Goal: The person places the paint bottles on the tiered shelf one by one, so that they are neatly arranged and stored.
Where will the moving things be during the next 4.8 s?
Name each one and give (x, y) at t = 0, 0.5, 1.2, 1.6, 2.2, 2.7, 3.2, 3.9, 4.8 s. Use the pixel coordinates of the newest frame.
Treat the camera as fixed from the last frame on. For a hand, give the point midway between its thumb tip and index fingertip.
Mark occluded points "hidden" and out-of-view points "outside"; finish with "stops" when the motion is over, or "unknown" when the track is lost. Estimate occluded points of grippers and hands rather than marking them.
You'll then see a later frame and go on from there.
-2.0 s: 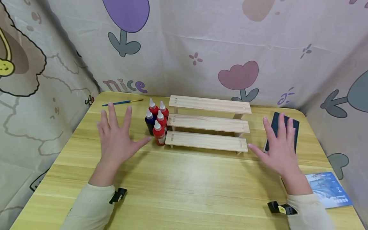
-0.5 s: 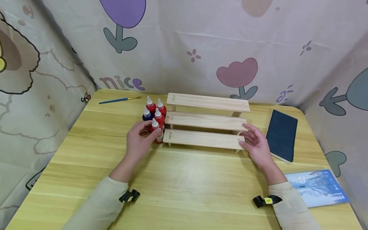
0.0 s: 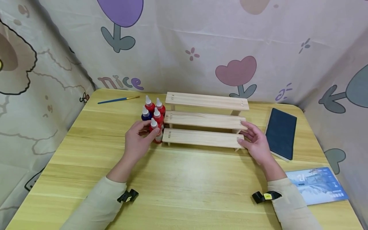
red paint bottle: (156, 131) (156, 131) (153, 131) (150, 128) (152, 119) (157, 108) (165, 99) (173, 85) (179, 83)
left hand: (151, 126) (151, 126) (145, 124) (142, 119) (143, 109) (146, 95) (156, 85) (167, 70) (178, 69)

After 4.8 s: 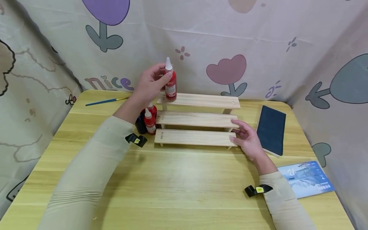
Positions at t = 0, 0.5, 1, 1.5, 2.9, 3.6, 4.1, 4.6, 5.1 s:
blue paint bottle: (141, 125) (141, 125) (141, 125) (141, 125) (141, 125) (140, 122) (140, 123) (135, 125) (129, 123)
left hand: (168, 68) (170, 73) (162, 70) (146, 79) (131, 112) (132, 114) (131, 116) (124, 118) (115, 117)

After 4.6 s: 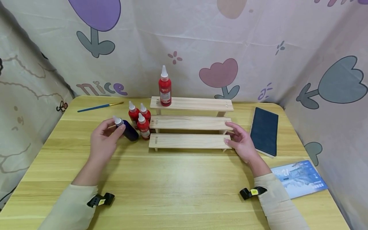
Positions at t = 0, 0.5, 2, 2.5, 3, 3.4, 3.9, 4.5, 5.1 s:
blue paint bottle: (128, 130) (121, 128) (150, 112) (169, 114) (190, 108) (199, 100) (209, 90) (220, 91) (221, 92)
left hand: (117, 123) (108, 122) (136, 102) (159, 105) (185, 97) (198, 89) (209, 77) (225, 80) (224, 83)

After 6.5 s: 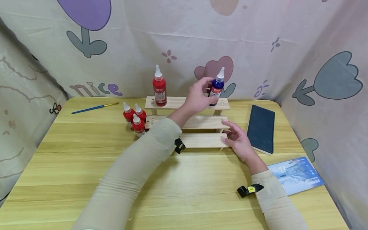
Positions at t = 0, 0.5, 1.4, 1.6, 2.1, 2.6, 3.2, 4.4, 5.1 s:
left hand: (214, 88) (216, 88) (207, 96) (203, 102) (179, 115) (152, 125) (127, 127) (131, 125) (132, 125)

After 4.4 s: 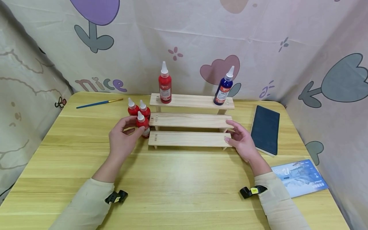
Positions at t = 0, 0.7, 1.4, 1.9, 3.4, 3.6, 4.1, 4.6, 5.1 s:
red paint bottle: (143, 125) (142, 126) (138, 128) (137, 122) (164, 106) stops
left hand: (135, 122) (137, 121) (130, 121) (129, 115) (160, 97) (161, 97) (161, 98) (158, 99) (131, 99)

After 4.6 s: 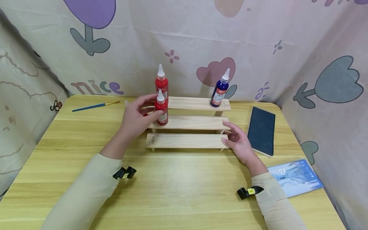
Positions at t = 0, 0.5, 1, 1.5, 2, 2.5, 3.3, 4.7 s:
red paint bottle: (130, 111) (130, 111) (130, 111) (132, 116) (131, 118) (130, 118) (126, 122) (141, 132)
left hand: (155, 102) (128, 102) (116, 103) (123, 107) (122, 109) (122, 111) (116, 114) (130, 126)

